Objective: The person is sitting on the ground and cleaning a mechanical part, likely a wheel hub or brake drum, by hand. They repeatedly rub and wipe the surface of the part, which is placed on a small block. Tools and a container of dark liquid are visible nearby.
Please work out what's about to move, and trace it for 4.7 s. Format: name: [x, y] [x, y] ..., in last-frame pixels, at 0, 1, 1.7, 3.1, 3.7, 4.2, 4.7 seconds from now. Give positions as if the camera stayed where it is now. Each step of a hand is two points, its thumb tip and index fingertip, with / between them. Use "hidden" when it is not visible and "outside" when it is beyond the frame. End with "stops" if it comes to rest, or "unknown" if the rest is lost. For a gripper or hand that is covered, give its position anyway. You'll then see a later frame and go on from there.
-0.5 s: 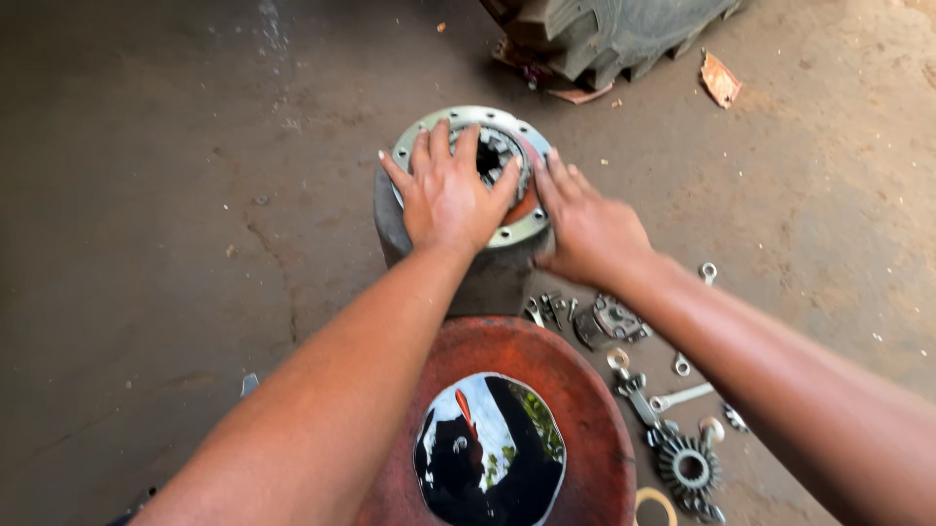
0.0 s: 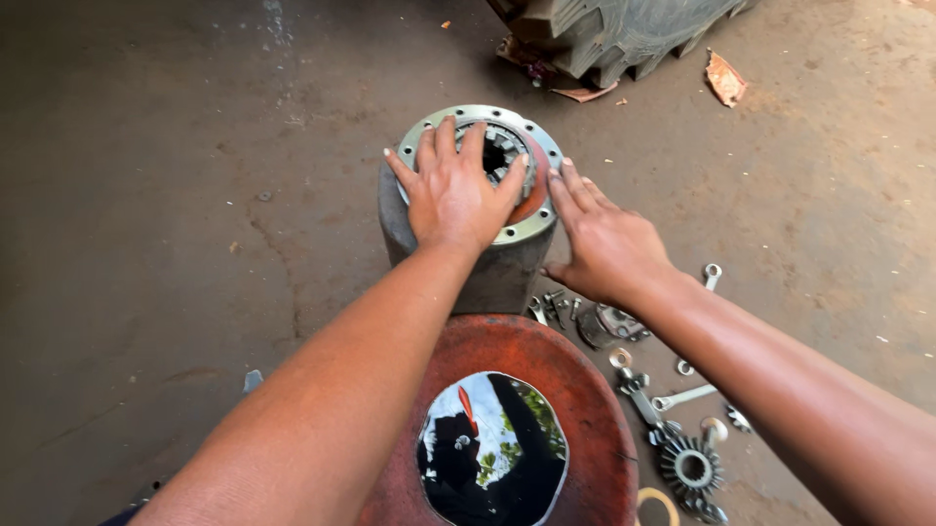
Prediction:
round flanged metal hub with bearing: [480, 174] [479, 182] [481, 188] [479, 198] [478, 192] stops
left hand: [524, 165]/[476, 128] [518, 169]/[476, 132] [518, 177]/[477, 138] [510, 189]/[474, 151] [516, 184]/[476, 147] stops
right hand: [552, 268]/[558, 170] [555, 259]/[561, 164] [544, 249]/[556, 167] [554, 305]/[544, 223] [555, 281]/[551, 193] [560, 254]/[562, 168] [558, 244]/[558, 162]

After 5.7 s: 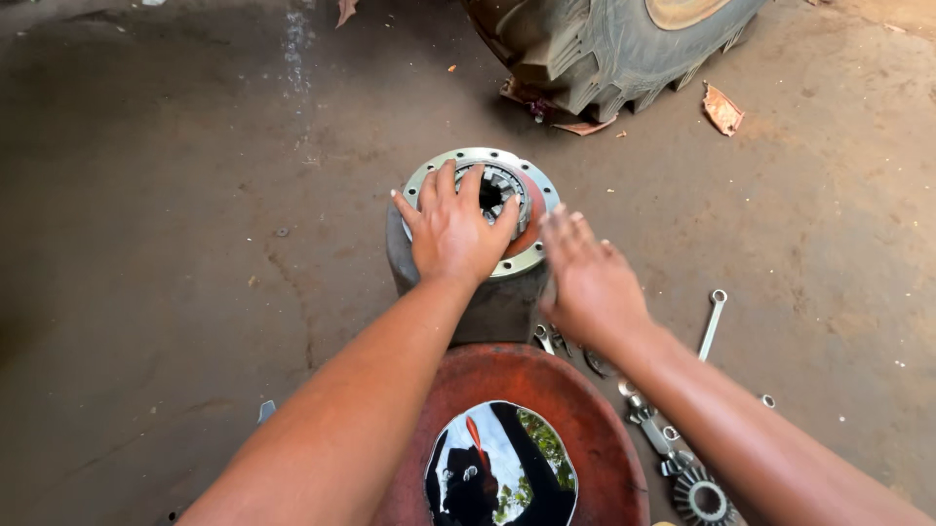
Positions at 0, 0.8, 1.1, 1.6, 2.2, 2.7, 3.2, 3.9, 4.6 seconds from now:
left hand: [512, 207]/[474, 172] [513, 213]/[476, 178] [512, 214]/[476, 180] [497, 204]/[481, 181] [491, 202]/[477, 181] [490, 204]/[479, 182] [505, 211]/[471, 180] stops
right hand: [548, 303]/[545, 218] [535, 322]/[537, 251] [511, 335]/[515, 266] [502, 353]/[507, 277] [482, 357]/[507, 266] [481, 355]/[501, 266] [516, 330]/[533, 249] [530, 329]/[542, 245] [559, 319]/[550, 241]

